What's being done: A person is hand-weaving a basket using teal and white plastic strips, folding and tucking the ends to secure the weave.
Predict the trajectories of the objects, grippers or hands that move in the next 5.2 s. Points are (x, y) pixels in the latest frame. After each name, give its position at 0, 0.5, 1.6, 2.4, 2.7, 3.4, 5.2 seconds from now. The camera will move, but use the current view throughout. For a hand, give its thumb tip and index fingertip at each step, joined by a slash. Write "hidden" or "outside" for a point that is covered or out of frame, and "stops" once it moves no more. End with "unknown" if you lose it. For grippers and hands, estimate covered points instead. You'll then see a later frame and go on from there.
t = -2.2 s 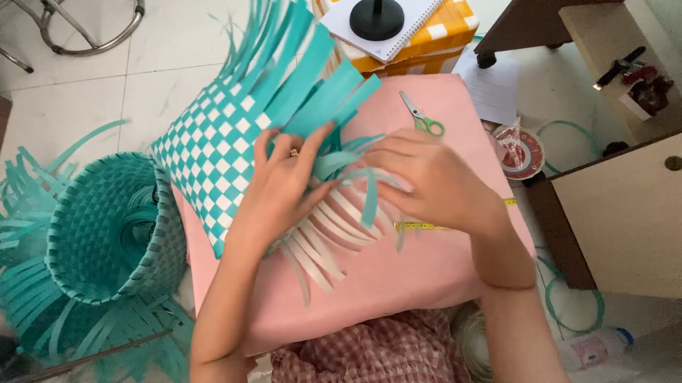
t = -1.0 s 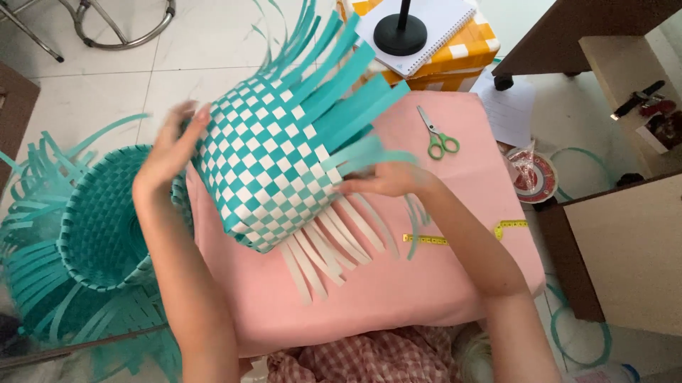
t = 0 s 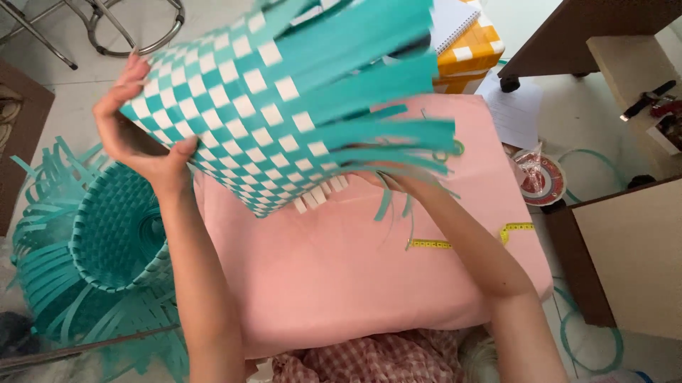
teal and white checkered basket: (240, 117) (270, 136) (308, 157) (302, 149) (290, 130) (238, 154) (309, 154)
left hand: (199, 133)/(139, 87) (218, 124)/(201, 111) (290, 144)/(272, 131) (279, 117)/(280, 106) (232, 110)/(226, 83) (220, 212)/(141, 196) (224, 375)/(212, 370)
right hand: (354, 170)/(343, 150) (365, 150)/(360, 138) (426, 189)/(434, 184) (408, 148)/(421, 149) (473, 80)/(447, 78) (234, 117)/(249, 64) (272, 214)/(275, 212)

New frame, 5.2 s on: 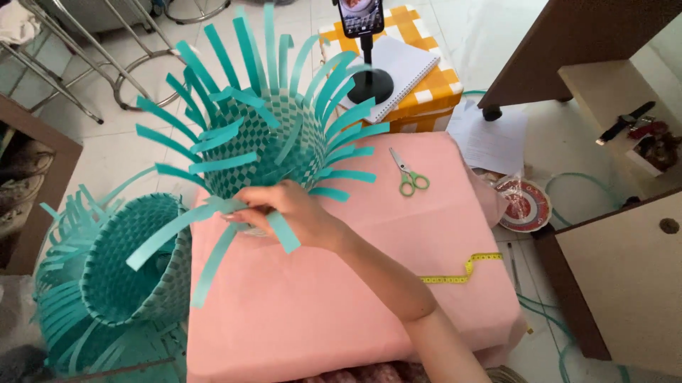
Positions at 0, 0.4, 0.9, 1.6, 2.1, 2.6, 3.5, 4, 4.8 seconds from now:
teal and white checkered basket: (269, 154) (274, 210) (309, 222) (310, 197) (309, 200) (333, 213) (350, 279) stops
left hand: (239, 370)/(228, 366) (265, 264)/(254, 268) (273, 359)/(267, 320) (328, 267)/(334, 257) (323, 248)/(316, 245) (340, 267)/(336, 261) outside/(363, 374) (358, 371)/(358, 374) (348, 375)/(350, 370)
right hand: (236, 216)/(240, 214) (273, 247)/(268, 244) (336, 238)/(337, 237) outside outside (347, 292)/(327, 273) (375, 382)/outside (375, 210)/(369, 198) (376, 212)/(375, 206)

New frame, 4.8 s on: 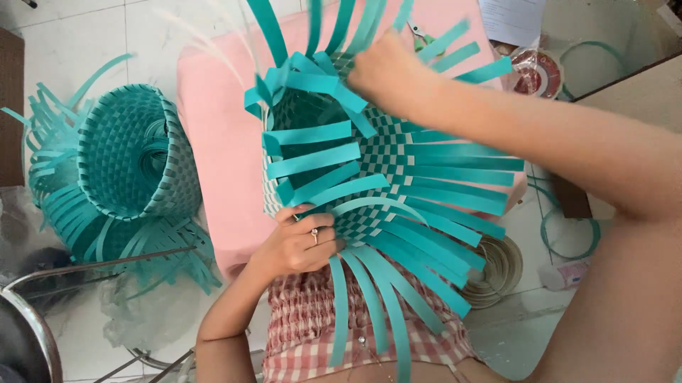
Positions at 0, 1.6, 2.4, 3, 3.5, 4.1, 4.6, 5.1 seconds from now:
teal and white checkered basket: (336, 154) (319, 135) (336, 107) (325, 107) (312, 93) (321, 99) (321, 104) (325, 105)
left hand: (338, 245)/(340, 243) (339, 226)/(330, 223) (365, 189)/(352, 190) (357, 194)/(359, 189) (354, 183)/(347, 180) (353, 180)/(340, 191) (358, 189)/(344, 199) (367, 197)/(356, 196)

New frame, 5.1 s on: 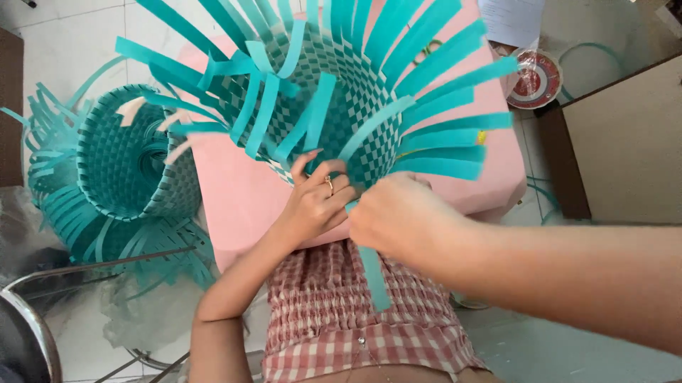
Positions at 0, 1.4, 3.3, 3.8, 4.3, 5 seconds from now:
teal and white checkered basket: (318, 106) (316, 96) (327, 85) (341, 79) (366, 95) (365, 99)
left hand: (360, 196)/(350, 196) (309, 203)/(308, 198) (342, 134)/(330, 141) (355, 163)/(352, 152) (386, 186)/(380, 182) (382, 179)/(384, 178)
right hand: (401, 200)/(396, 233) (332, 185)/(342, 179) (374, 136)/(348, 48) (367, 110)/(332, 85) (413, 168)/(419, 163) (411, 167)/(415, 165)

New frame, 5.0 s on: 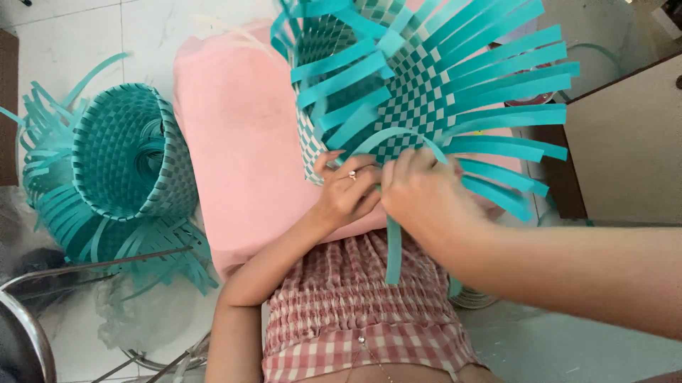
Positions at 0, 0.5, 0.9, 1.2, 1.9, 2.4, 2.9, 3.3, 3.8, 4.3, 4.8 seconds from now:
teal and white checkered basket: (368, 101) (368, 115) (352, 100) (332, 91) (312, 152) (295, 160) (258, 123) (253, 113) (249, 116) (220, 122) (213, 115)
left hand: (384, 181)/(386, 180) (367, 217)/(372, 212) (354, 207)/(353, 185) (324, 196)/(281, 181) (371, 256)/(344, 239) (369, 236)/(342, 233) (353, 155)/(331, 147) (363, 143)/(335, 131) (359, 141)/(349, 104) (331, 132)/(303, 120) (329, 121)/(296, 109)
right hand: (413, 169)/(416, 167) (402, 221)/(396, 231) (386, 218)/(375, 210) (317, 187)/(322, 189) (412, 285)/(435, 284) (434, 276)/(432, 272) (462, 170)/(452, 152) (461, 147)/(449, 104) (452, 129)/(452, 130) (408, 138)/(412, 102) (377, 163)/(373, 110)

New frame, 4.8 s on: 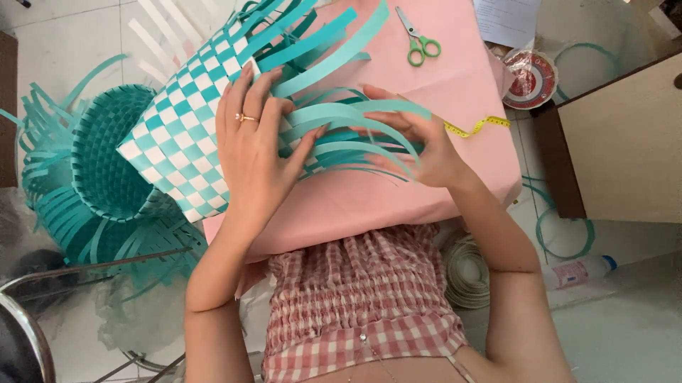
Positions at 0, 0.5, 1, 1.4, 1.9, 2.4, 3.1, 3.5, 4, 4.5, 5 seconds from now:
teal and white checkered basket: (208, 122) (206, 123) (218, 130) (227, 128) (225, 133) (214, 136) (211, 138) (212, 138) stops
left hand: (325, 126)/(291, 115) (322, 123)/(290, 117) (329, 136)/(320, 116) (322, 144)/(319, 125) (330, 149)/(311, 147) (322, 151)/(304, 149) (314, 157)/(301, 152) (314, 159)/(297, 154) (318, 167)/(298, 162) (320, 172)/(301, 165) (331, 167)/(303, 156)
right hand: (374, 167)/(369, 114) (390, 107)/(366, 96) (409, 125)/(416, 105) (429, 134)/(434, 118) (386, 146)/(378, 125) (393, 139)/(364, 132) (330, 160)/(354, 154) (339, 157)/(367, 161) (360, 159)/(389, 165) (382, 162)/(407, 164) (325, 179)/(324, 177)

